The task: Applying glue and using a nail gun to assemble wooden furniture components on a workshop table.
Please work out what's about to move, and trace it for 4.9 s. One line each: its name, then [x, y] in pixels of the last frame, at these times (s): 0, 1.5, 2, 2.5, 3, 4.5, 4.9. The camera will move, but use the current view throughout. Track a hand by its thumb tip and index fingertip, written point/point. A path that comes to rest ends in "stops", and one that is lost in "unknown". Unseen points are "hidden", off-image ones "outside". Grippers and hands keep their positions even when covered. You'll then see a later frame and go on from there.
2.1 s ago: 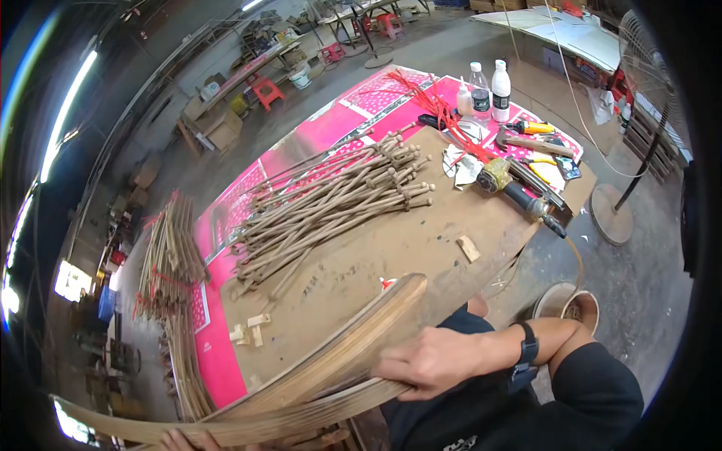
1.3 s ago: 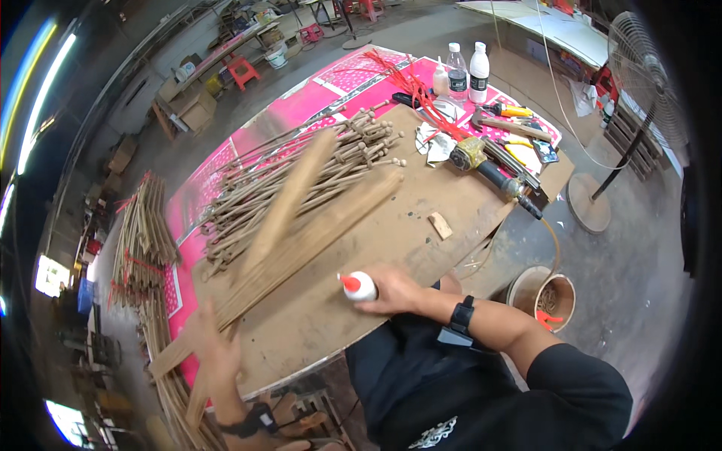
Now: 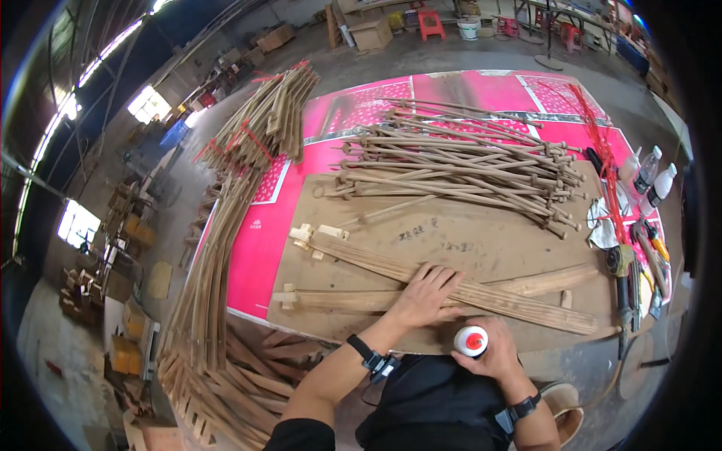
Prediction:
white glue bottle with red nozzle: [470, 341] [473, 334] [473, 334] [473, 334] [453, 335] [477, 330] [457, 330]
curved wooden slat with dark grain: [446, 289] [464, 290] stops
thin wooden rod with knobs: hidden hidden hidden hidden [471, 275] [445, 289] [461, 282]
left hand: [461, 312]/[462, 271] [448, 292]/[448, 258] [440, 187]/[443, 172] [425, 174]/[434, 164] [435, 281]/[451, 269] [433, 298]/[434, 284] [406, 297]/[408, 289]
right hand: [453, 354]/[470, 326] [500, 379]/[517, 349] unknown

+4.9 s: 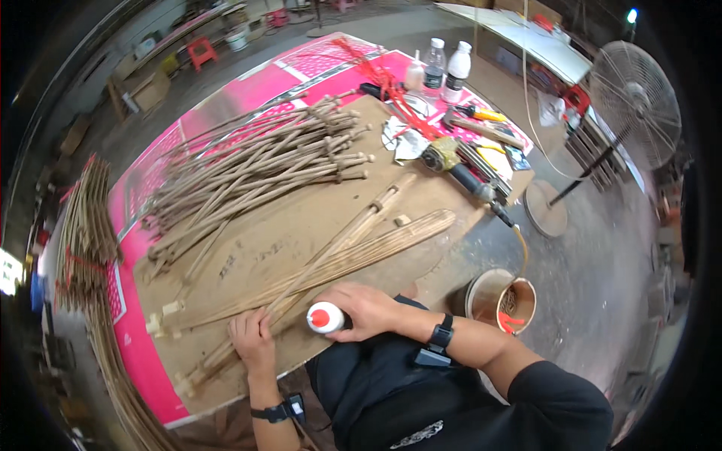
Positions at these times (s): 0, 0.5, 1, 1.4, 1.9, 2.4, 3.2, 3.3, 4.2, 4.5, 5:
white glue bottle with red nozzle: [325, 318] [327, 316] [401, 283] [462, 226] [443, 216] [433, 209] [422, 203] [421, 203] [346, 272] [347, 279] [260, 352]
thin wooden rod with knobs: [305, 274] [305, 273] [307, 275] [309, 271] [308, 270] [305, 269] [300, 279] [299, 279] [285, 293] [282, 296] [266, 305]
left hand: [269, 318]/[264, 311] [266, 315]/[262, 308] [272, 314]/[265, 306] [268, 314]/[262, 307] [268, 314]/[263, 306] [266, 314]/[261, 306] [269, 314]/[265, 306] [269, 314]/[265, 306] [275, 311]/[269, 303] [278, 309]/[270, 302] [289, 301]/[278, 288]
right hand: [332, 336]/[317, 304] [335, 334]/[317, 299] [396, 310]/[397, 268] [460, 247]/[474, 212] [443, 232]/[459, 197] [432, 224]/[446, 188] [423, 214]/[434, 180] [424, 215]/[434, 180] [361, 281]/[358, 244] [366, 285]/[361, 249] [295, 357]/[275, 315]

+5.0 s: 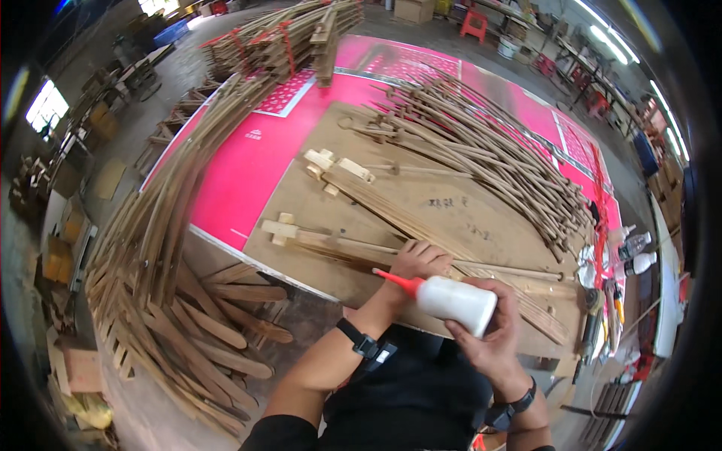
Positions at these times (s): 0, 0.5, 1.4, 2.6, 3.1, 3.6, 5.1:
white glue bottle with red nozzle: [453, 301] [383, 266] [534, 284] [486, 320] stops
thin wooden rod with knobs: [423, 257] [426, 253] [426, 260] [444, 269] [434, 272] stops
yellow and black nail gun: [590, 321] [590, 321] [590, 321] [590, 321] [588, 319] [611, 309] [537, 282]
left hand: [444, 275]/[449, 258] [450, 278]/[454, 255] [441, 275]/[451, 263] [413, 266]/[422, 259] [418, 272]/[428, 262] [426, 276]/[434, 265] [430, 277]/[436, 267]
right hand: [444, 325]/[477, 284] [387, 290]/[402, 247] [549, 302]/[532, 273] [464, 341]/[496, 306] [571, 336]/[594, 320] [600, 316]/[607, 310] [520, 303]/[520, 287]

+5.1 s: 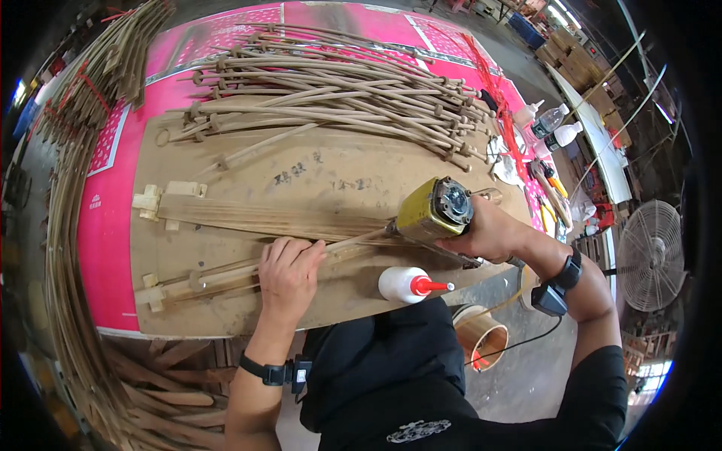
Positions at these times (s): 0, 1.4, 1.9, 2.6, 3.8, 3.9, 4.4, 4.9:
thin wooden rod with knobs: hidden hidden hidden hidden [364, 235] [364, 233] [351, 229] [331, 230]
yellow and black nail gun: [449, 216] [479, 210] [530, 206] [534, 219] stops
left hand: [321, 258]/[321, 246] [323, 258]/[323, 247] [310, 257]/[310, 236] [286, 102]/[289, 86] [318, 232]/[322, 221] [326, 234]/[329, 224] [351, 238]/[355, 228] [354, 241]/[355, 232]
right hand: [439, 244]/[431, 224] [466, 235]/[465, 216] [529, 228]/[537, 201] [387, 314]/[392, 266] [380, 306]/[386, 268] [381, 305]/[387, 267] [389, 304]/[396, 269] [395, 302]/[404, 268]

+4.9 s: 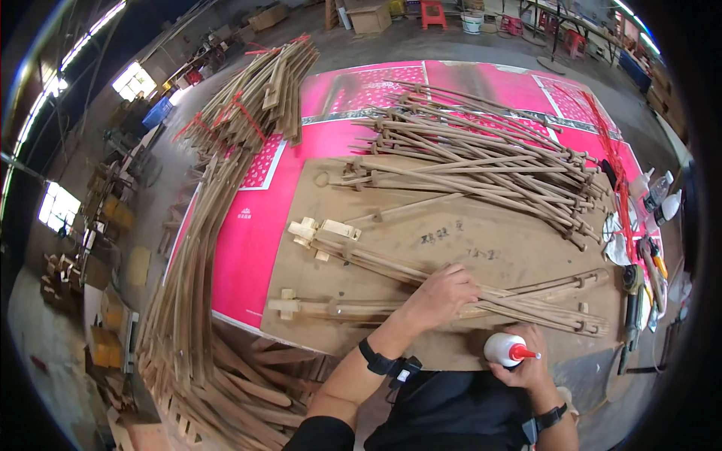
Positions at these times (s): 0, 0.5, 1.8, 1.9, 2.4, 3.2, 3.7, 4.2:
white glue bottle with red nozzle: [505, 350] [504, 349] [595, 380] [601, 377] [604, 368] [605, 354] stops
thin wooden rod with knobs: [457, 289] [454, 286] [496, 294] [495, 294] [496, 293] stops
left hand: [474, 302]/[476, 295] [470, 298]/[471, 291] [444, 283]/[448, 277] stops
right hand: [491, 364]/[508, 334] [492, 363]/[510, 334] [579, 394]/[604, 373] [590, 391]/[607, 372] [591, 377]/[615, 361] [595, 360]/[615, 348] stops

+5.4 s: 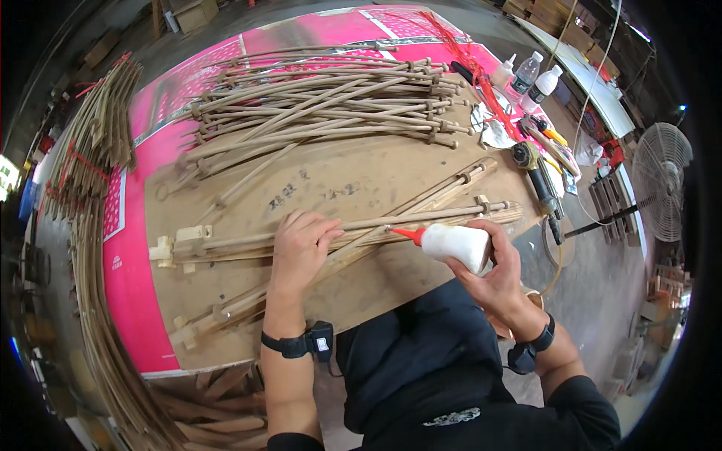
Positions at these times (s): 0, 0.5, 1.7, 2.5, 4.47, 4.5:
white glue bottle with red nozzle: [453, 245] [433, 226] [240, 241] [345, 197] [411, 276] [411, 276]
thin wooden rod with knobs: [347, 227] [316, 227] [313, 221] [309, 223] [369, 229] [368, 229]
left hand: [337, 232]/[335, 223] [343, 228]/[348, 218] [355, 218]/[348, 207] [350, 220]/[349, 210] [326, 240]/[323, 231] [326, 240]/[323, 231]
right hand: [448, 262]/[469, 225] [438, 248]/[451, 197] [245, 262]/[243, 216] [365, 195]/[346, 177] [440, 290]/[444, 245] [450, 287]/[454, 242]

